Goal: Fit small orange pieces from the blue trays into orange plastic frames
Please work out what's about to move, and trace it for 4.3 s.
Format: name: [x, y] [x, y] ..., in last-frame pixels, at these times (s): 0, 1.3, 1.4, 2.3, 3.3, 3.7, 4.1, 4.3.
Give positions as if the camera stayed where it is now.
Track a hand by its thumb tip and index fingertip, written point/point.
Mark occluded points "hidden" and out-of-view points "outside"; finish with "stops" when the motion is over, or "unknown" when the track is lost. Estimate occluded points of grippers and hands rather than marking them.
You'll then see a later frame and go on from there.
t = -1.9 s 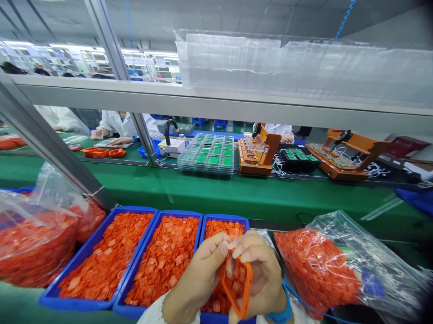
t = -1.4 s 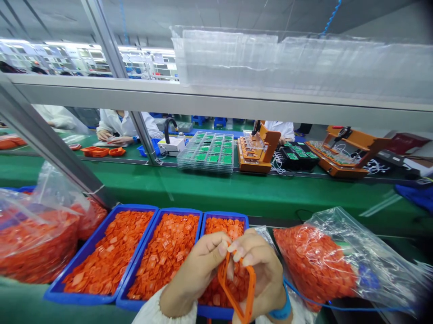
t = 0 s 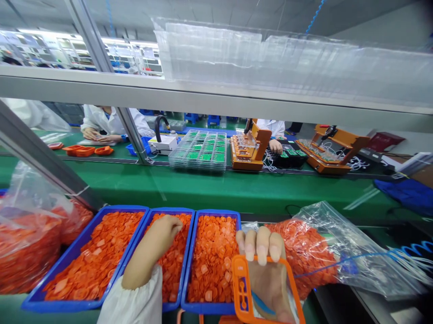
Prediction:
orange plastic frame: [266, 290] [252, 274] [250, 273] [233, 282] [277, 273] [272, 272] [270, 271] [269, 267]
small orange button piece: hidden [205, 258] [206, 258] [220, 246] hidden hidden hidden hidden
left hand: [180, 228]/[181, 235] [208, 260]/[213, 255] [208, 261]/[213, 254] [221, 249]/[218, 240] [208, 268]/[219, 245] [205, 268]/[213, 265] [220, 244]/[224, 249] [222, 253]/[226, 253]
right hand: outside/[266, 258] outside/[259, 246] outside/[257, 244] outside/[246, 263] [259, 322]/[276, 242] [249, 321]/[274, 240] outside/[275, 244] [247, 321]/[272, 241]

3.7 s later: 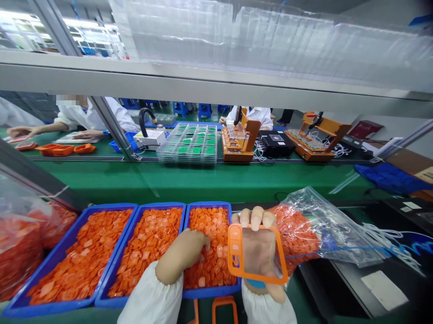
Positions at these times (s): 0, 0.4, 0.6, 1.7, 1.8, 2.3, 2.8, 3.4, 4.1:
orange plastic frame: [257, 254] [255, 253] [255, 250] [234, 252] [233, 254] [227, 265] [250, 251] [230, 270] outside
small orange button piece: hidden [213, 233] [209, 240] [213, 246] hidden hidden hidden hidden hidden
left hand: [198, 257]/[207, 253] [211, 233]/[215, 238] [211, 241]/[215, 240] [214, 247]/[212, 246] [216, 249]/[216, 229] [217, 258]/[218, 254] [227, 277]/[232, 237] [214, 284]/[224, 289] outside
right hand: [235, 299]/[260, 225] [241, 308]/[260, 228] [233, 299]/[258, 225] [239, 309]/[241, 228] [240, 309]/[238, 230] outside/[229, 246] [278, 321]/[262, 226] outside/[234, 247] [284, 240]/[248, 222]

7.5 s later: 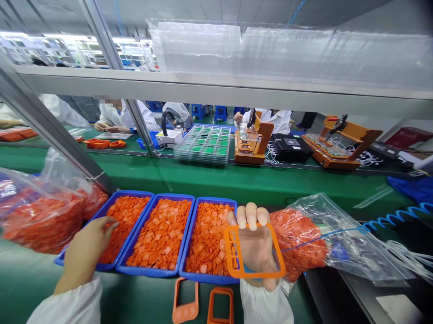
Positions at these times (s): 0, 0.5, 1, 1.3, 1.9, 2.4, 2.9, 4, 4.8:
orange plastic frame: [254, 251] [250, 256] [250, 251] [246, 251] [243, 252] [243, 246] [240, 246] [236, 251] [262, 252]
small orange button piece: hidden [181, 226] [210, 239] [215, 240] [215, 229] [215, 228] [219, 232] hidden hidden
left hand: [116, 218]/[115, 225] [174, 225]/[178, 231] [209, 237]/[210, 246] [212, 235]/[215, 242] [211, 227]/[220, 233] [210, 220]/[217, 231] [219, 228]/[221, 233] [202, 205]/[208, 206] [176, 232]/[181, 233]
right hand: [241, 292]/[250, 226] [226, 292]/[247, 230] [213, 261]/[240, 225] [209, 260]/[234, 219] [245, 305]/[247, 229] [258, 305]/[249, 224] [253, 309]/[247, 225] [226, 307]/[241, 228] [279, 310]/[261, 225]

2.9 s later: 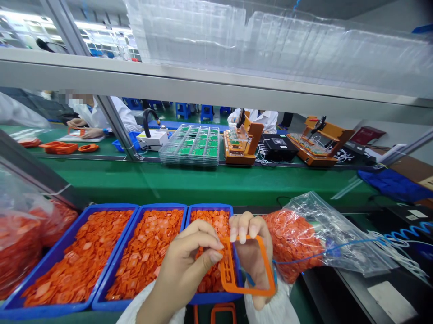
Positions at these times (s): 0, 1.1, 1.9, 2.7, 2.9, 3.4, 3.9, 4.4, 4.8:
orange plastic frame: [247, 265] [243, 271] [271, 269] [261, 265] [264, 265] [250, 259] [241, 257] [237, 265] [231, 277]
small orange button piece: hidden hidden hidden hidden hidden [189, 237] [206, 251] [218, 256] [210, 263]
left hand: [222, 247]/[224, 252] [198, 217]/[204, 216] [167, 246]/[172, 246] [168, 242]/[176, 241] [172, 218]/[178, 219] [191, 237]/[194, 232] [208, 249]/[210, 252] [223, 267]/[223, 258] [216, 272]/[206, 263]
right hand: outside/[251, 237] outside/[245, 242] outside/[265, 236] [309, 322]/[260, 232] outside/[265, 232] outside/[254, 230] [259, 293]/[246, 229] outside/[239, 239] outside/[230, 251]

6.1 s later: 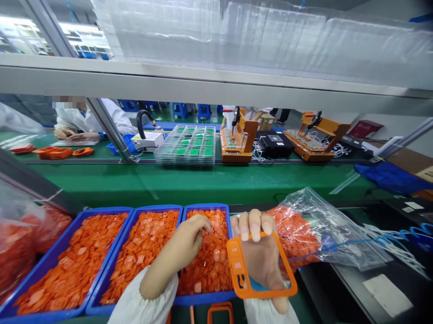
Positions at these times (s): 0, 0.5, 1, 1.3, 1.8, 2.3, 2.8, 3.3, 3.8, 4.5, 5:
orange plastic frame: [261, 265] [268, 268] [260, 267] [253, 264] [237, 257] [197, 261] [202, 255] [197, 259] [206, 262] [221, 262] [211, 278]
left hand: [196, 236]/[210, 236] [199, 243]/[214, 245] [199, 250]/[206, 252] [203, 240]/[206, 249] [206, 233]/[215, 229] [201, 235]/[206, 237] [208, 232]/[212, 228] [210, 232]/[214, 246] [203, 239]/[214, 256] [215, 237]/[216, 242] [211, 272]/[220, 270]
right hand: outside/[257, 235] outside/[261, 233] outside/[259, 231] outside/[257, 229] [271, 296]/[251, 228] [217, 293]/[237, 230] [197, 286]/[231, 238] [191, 286]/[223, 243] [214, 307]/[240, 239] outside/[252, 232] outside/[237, 234]

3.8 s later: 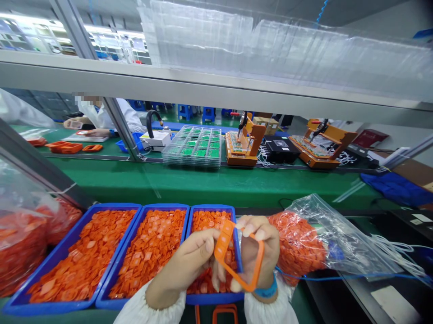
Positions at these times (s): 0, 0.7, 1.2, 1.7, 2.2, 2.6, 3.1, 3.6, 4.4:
orange plastic frame: [239, 256] [248, 258] [247, 266] outside outside outside stops
orange plastic frame: [225, 316] [225, 316] [225, 316] [225, 316] [225, 316] [225, 316] outside outside [236, 273]
left hand: [215, 239]/[224, 256] [225, 237]/[225, 242] [225, 271]/[233, 269] outside outside outside outside outside [184, 299]/[195, 309]
right hand: [229, 305]/[253, 240] outside/[263, 234] [272, 323]/[248, 235] outside/[199, 278] outside/[213, 274] outside/[217, 271] [248, 321]/[220, 267] [248, 311]/[217, 259] outside/[225, 249]

